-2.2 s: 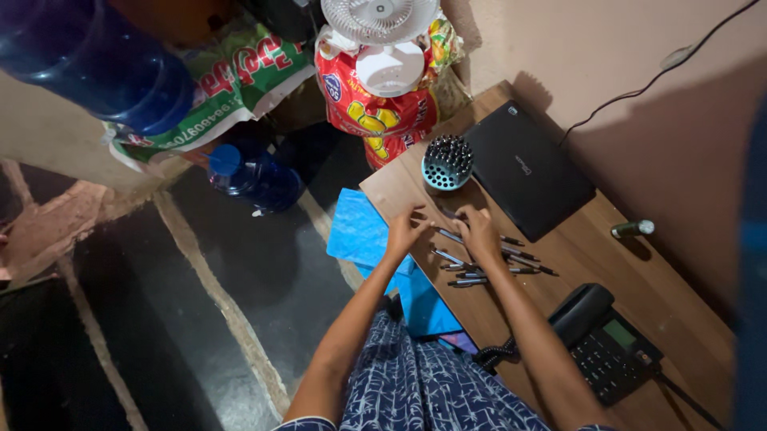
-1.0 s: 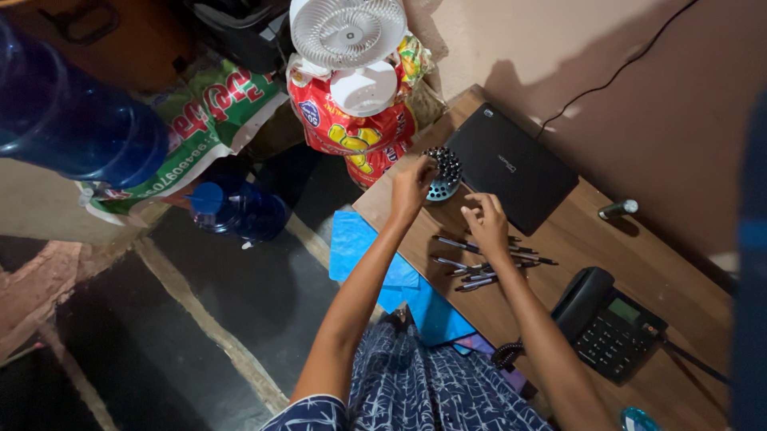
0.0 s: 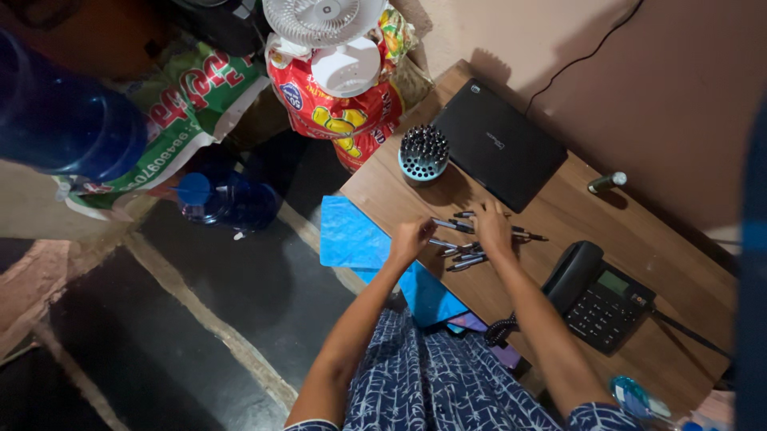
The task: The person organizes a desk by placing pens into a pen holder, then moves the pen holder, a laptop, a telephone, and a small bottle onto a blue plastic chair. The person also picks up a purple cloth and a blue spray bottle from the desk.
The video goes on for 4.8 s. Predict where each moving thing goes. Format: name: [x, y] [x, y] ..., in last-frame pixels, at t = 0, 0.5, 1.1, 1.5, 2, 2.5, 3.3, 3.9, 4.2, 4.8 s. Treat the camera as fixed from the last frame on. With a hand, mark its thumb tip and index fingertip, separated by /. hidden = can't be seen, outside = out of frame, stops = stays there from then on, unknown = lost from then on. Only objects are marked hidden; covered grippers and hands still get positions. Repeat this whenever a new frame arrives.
grey and black pen: [467, 214] [424, 193] [402, 153] [402, 156] [405, 159] [403, 159] hidden hidden hidden hidden
grey and black pen: [453, 225] [453, 225] [453, 225] [453, 225] [453, 225] [453, 225] [430, 231] [406, 198] [394, 176] [402, 160]
left hand: [433, 230]/[432, 226] [422, 193]/[421, 187] [407, 149]/[393, 149] [408, 151]/[399, 145] [403, 161]/[403, 159] [404, 162]/[403, 158] [407, 206]/[413, 198] [400, 190]/[399, 183] [392, 167]/[394, 153] [406, 150]/[404, 145]
right hand: [471, 218]/[472, 210] [433, 200]/[430, 190] [432, 191]/[439, 169] [433, 191]/[440, 170] [434, 193]/[442, 172] [433, 198]/[440, 178] [439, 232]/[441, 222] [415, 206]/[419, 197] [421, 191]/[419, 174] [431, 193]/[437, 176]

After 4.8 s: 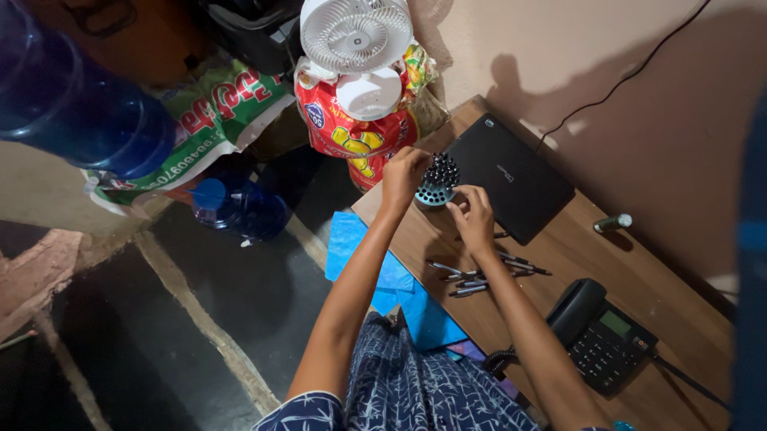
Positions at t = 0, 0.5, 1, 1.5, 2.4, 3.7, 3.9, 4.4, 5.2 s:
grey and black pen: [491, 236] [491, 236] [491, 236] [476, 234] [468, 194] [452, 177] [451, 178] [443, 180] hidden
left hand: [428, 161]/[427, 156] [421, 173]/[416, 169] [418, 174]/[416, 169] [419, 181]/[416, 172] [447, 172]/[436, 168] [449, 172]/[445, 165] [448, 175]/[446, 168] [441, 187]/[440, 187] [445, 234]/[446, 224]
right hand: [448, 204]/[455, 189] [447, 206]/[453, 193] [462, 229]/[465, 219] [466, 234]/[466, 231] [465, 204]/[471, 191] [449, 211]/[459, 192] [445, 212]/[456, 195] [445, 215]/[455, 196] [483, 237]/[483, 225]

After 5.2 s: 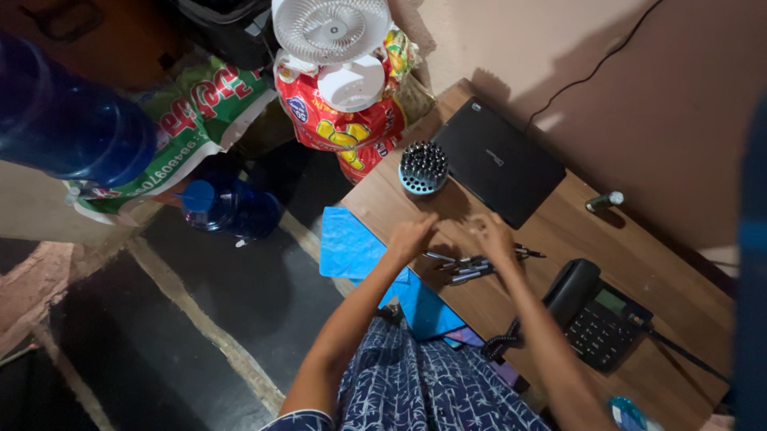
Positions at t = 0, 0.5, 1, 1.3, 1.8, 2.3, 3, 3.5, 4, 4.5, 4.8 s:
grey and black pen: [506, 247] [486, 241] [435, 212] [419, 180] [427, 172] [427, 172] hidden hidden hidden hidden hidden
grey and black pen: [524, 251] [524, 251] [524, 251] [524, 251] [524, 251] [524, 251] [524, 251] [520, 240] [448, 205] [422, 176] [426, 175]
left hand: [434, 229]/[434, 219] [446, 255]/[447, 250] [428, 207]/[428, 201] [422, 179]/[416, 176] [434, 174]/[427, 170] [433, 179]/[428, 171] [437, 214]/[437, 207] [462, 257]/[460, 254] [439, 209]/[440, 203] [422, 171]/[419, 167] [428, 177]/[424, 171]
right hand: [472, 229]/[472, 218] [491, 239]/[489, 235] [441, 216]/[440, 207] [444, 208]/[449, 193] [454, 210]/[459, 196] [448, 211]/[453, 194] [471, 229]/[472, 219] [500, 244]/[498, 236] [451, 209]/[449, 202] [443, 201]/[449, 171] [440, 204]/[447, 170]

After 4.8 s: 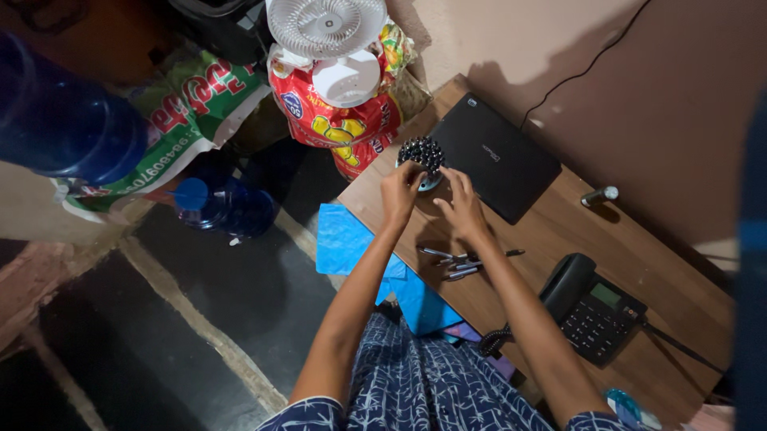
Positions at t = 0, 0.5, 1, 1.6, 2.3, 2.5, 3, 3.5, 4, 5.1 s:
grey and black pen: [421, 175] [409, 175] [404, 176] hidden hidden hidden hidden hidden hidden hidden
grey and black pen: [436, 253] [436, 253] [436, 253] [440, 241] [386, 174] [398, 164] [401, 165] [409, 171] hidden hidden
grey and black pen: hidden hidden [452, 260] [459, 250] [465, 198] [467, 181] [456, 182] [447, 183] [439, 176] [426, 176]
left hand: [424, 174]/[420, 168] [415, 177]/[411, 167] [411, 183]/[405, 173] [425, 239]/[428, 237] [392, 175]/[386, 166] [402, 163]/[398, 152] [408, 167]/[402, 155] [417, 168]/[413, 164] [402, 167]/[399, 160] [419, 168]/[415, 155]
right hand: [436, 202]/[443, 167] [432, 204]/[437, 169] [431, 206]/[437, 170] [472, 247]/[470, 236] [472, 212]/[471, 202] [462, 196]/[465, 188] [452, 190]/[451, 188] [445, 190]/[447, 185] [441, 185]/[441, 176] [443, 192]/[437, 181]

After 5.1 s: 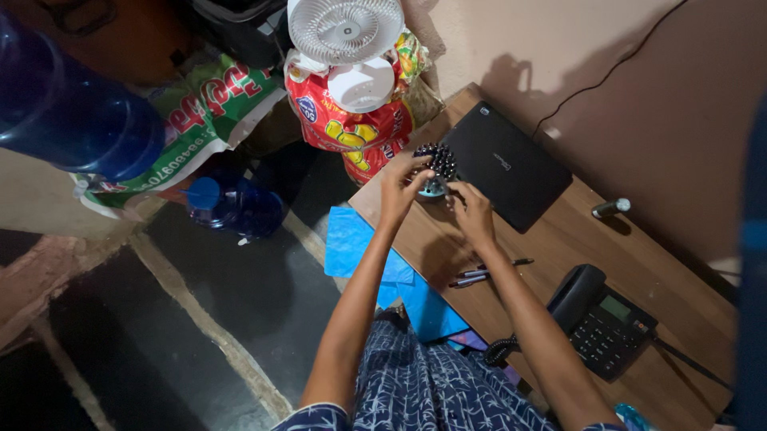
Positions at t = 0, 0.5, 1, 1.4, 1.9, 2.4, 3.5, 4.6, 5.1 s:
grey and black pen: [439, 181] [421, 167] [430, 169] [427, 172] [424, 174] [427, 166] [428, 165] hidden hidden
grey and black pen: [470, 279] [470, 279] [470, 279] [470, 279] [470, 279] [470, 279] [470, 279] [501, 272] [489, 247]
grey and black pen: [511, 263] [511, 263] [511, 263] [511, 263] [511, 263] [511, 263] [511, 263] [515, 263] [503, 246]
grey and black pen: [477, 273] [477, 273] [477, 273] [477, 273] [477, 273] [477, 273] [477, 273] [502, 267] [496, 250]
left hand: [431, 173]/[428, 160] [422, 167]/[418, 156] [436, 170]/[431, 159] [427, 172]/[429, 162] [429, 175]/[425, 167] [430, 168]/[428, 157] [431, 171]/[428, 166] [479, 281]/[485, 262] [468, 248]/[469, 241]
right hand: [453, 198]/[448, 187] [453, 198]/[457, 174] [451, 208]/[460, 175] [452, 209]/[462, 176] [452, 211]/[462, 179] [443, 206]/[447, 169] [442, 211]/[445, 173] [516, 251]/[515, 237] [502, 255]/[504, 243]

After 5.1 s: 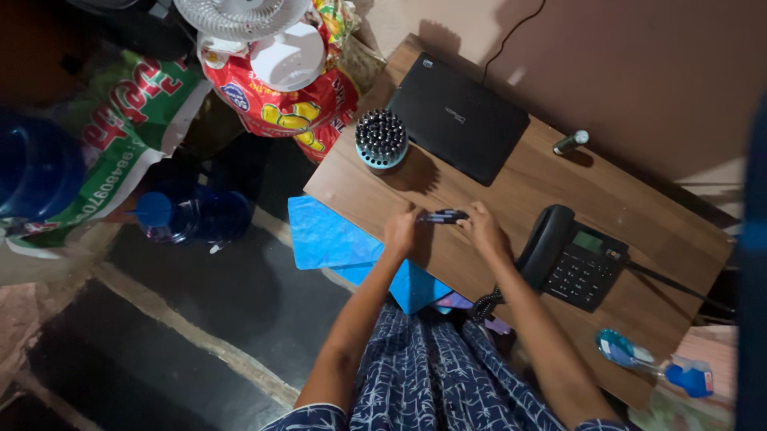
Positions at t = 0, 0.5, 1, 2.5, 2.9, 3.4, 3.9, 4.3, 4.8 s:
grey and black pen: [436, 219] [387, 211] [340, 202] [346, 170] [340, 173] hidden hidden hidden hidden
grey and black pen: [453, 214] [398, 200] [401, 200] [391, 177] [387, 178] [358, 191] [336, 181] [343, 180] hidden
grey and black pen: [451, 218] [416, 200] [416, 200] [409, 181] [406, 183] [387, 198] [402, 168] [397, 175] [370, 176]
left hand: [424, 222]/[423, 215] [377, 211]/[378, 208] [354, 192]/[348, 187] [361, 169]/[360, 159] [361, 172]/[352, 165] [359, 174]/[356, 166] [357, 168]/[351, 161] [365, 175]/[358, 165] [373, 178]/[368, 164]
right hand: [459, 221]/[458, 209] [423, 211]/[426, 198] [426, 209]/[427, 199] [401, 187]/[407, 178] [398, 190]/[402, 182] [383, 196]/[387, 186] [403, 163]/[400, 165] [398, 170]/[395, 171] [382, 175]/[382, 171]

